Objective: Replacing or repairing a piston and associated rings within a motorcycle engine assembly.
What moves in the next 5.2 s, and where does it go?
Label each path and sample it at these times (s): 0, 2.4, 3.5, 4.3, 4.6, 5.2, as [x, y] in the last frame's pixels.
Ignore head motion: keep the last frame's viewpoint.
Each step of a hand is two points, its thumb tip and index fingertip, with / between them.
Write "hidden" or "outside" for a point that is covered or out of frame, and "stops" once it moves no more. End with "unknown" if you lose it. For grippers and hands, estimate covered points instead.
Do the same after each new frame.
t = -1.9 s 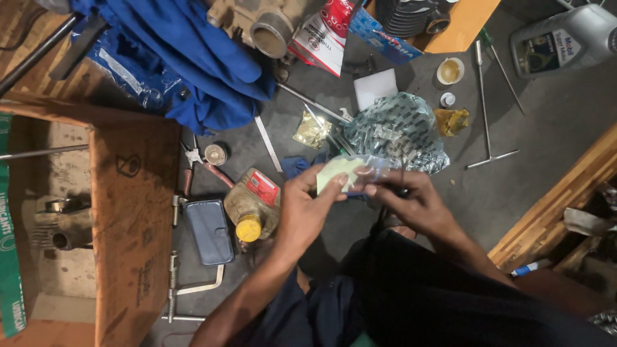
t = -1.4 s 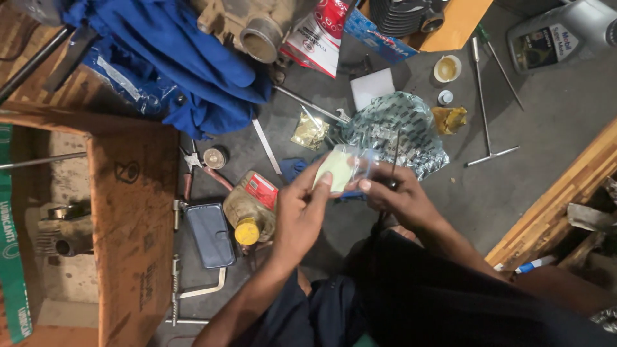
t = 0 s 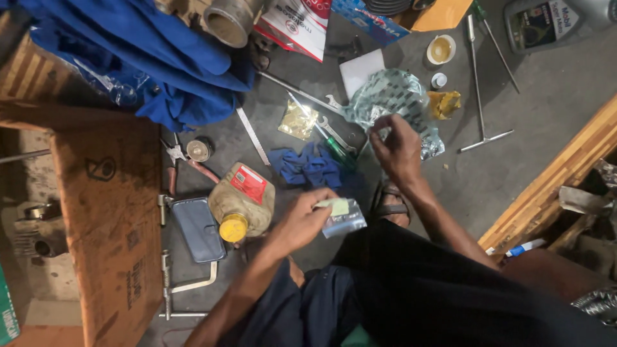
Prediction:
small clear plastic bag with pale green label: [340, 216] [313, 183] stops
thin screwdriver with dark green handle: [367, 143] hidden outside [91, 44] [73, 61] outside
left hand: [329, 208]/[338, 207] outside outside outside outside outside

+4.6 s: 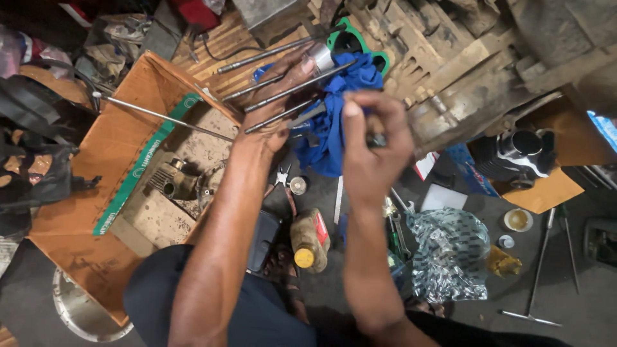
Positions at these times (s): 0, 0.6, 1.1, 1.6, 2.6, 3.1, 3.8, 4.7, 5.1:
thin screwdriver with dark green handle: [375, 137] [314, 103] [358, 143] [339, 127] [338, 122] [342, 125] [372, 141] [350, 92] [355, 69]
silver piston: [319, 59] [318, 51] [313, 49] [315, 47] [316, 49] stops
left hand: [308, 66]/[313, 50] [302, 59]/[315, 47] [299, 54]/[313, 46] [298, 52]/[310, 46] [298, 55]/[310, 46] stops
right hand: [355, 104]/[359, 102] [327, 97]/[332, 89] [349, 123]/[351, 119] [339, 134]/[346, 130] [338, 127]/[345, 123] [342, 133]/[349, 128] [345, 116]/[346, 115] [337, 73]/[341, 65] [339, 71]/[343, 66]

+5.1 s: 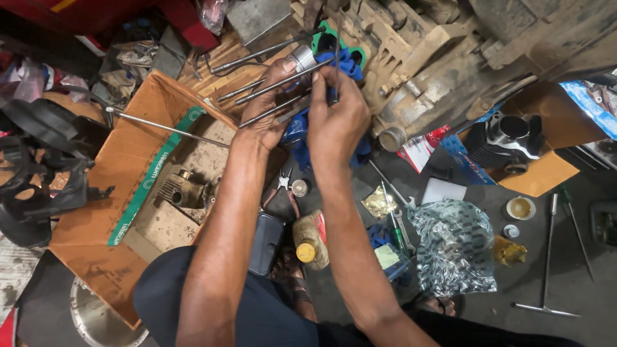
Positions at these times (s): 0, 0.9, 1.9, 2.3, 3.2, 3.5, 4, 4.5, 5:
left hand: [286, 65]/[298, 61] [284, 62]/[296, 59] [265, 88]/[265, 87] [266, 106]/[232, 74] [317, 79]/[284, 43] [314, 82]/[285, 43] [310, 82]/[287, 46] [310, 80]/[290, 47] [294, 78]/[288, 50]
right hand: [322, 75]/[326, 71] [319, 77]/[324, 68] [321, 82]/[325, 70] [324, 82]/[325, 70] [331, 82]/[325, 66] [329, 86]/[325, 67] [328, 86]/[323, 67] [324, 77]/[323, 66] [316, 75]/[321, 68]

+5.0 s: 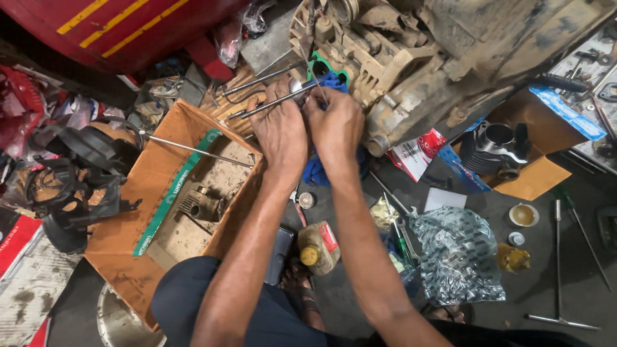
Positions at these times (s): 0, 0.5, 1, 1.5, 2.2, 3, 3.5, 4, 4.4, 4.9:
thin screwdriver with dark green handle: [322, 94] [323, 81] [325, 88] [326, 88] [333, 141] [332, 136] [332, 142] [334, 124] [341, 131] [344, 123]
left hand: [292, 101]/[285, 78] [298, 102]/[285, 76] [309, 105]/[288, 79] [310, 107]/[289, 80] [310, 107]/[291, 82] stops
right hand: [309, 98]/[314, 92] [313, 97]/[316, 91] [323, 104]/[323, 95] [324, 105]/[321, 94] [336, 153]/[336, 135] [335, 148]/[335, 135] [334, 148]/[335, 135] [342, 124]/[338, 119] [338, 135]/[339, 122] [345, 127]/[349, 129]

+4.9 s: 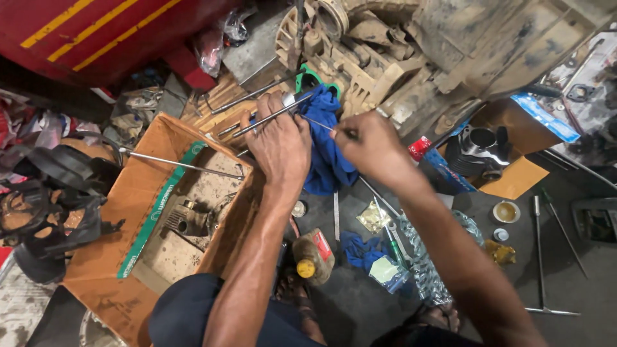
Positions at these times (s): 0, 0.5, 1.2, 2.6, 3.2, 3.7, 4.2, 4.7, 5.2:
thin screwdriver with dark green handle: [334, 130] [317, 124] hidden [327, 146] [332, 142] [328, 144] [317, 121] [312, 125] [318, 148]
right hand: [335, 135]/[338, 136] [334, 139]/[339, 141] [332, 138]/[336, 138] [333, 151]/[328, 147] [339, 145]/[333, 150] [334, 147]/[329, 149] [328, 122]/[329, 121] [318, 138]/[328, 139] [321, 160]/[321, 145]

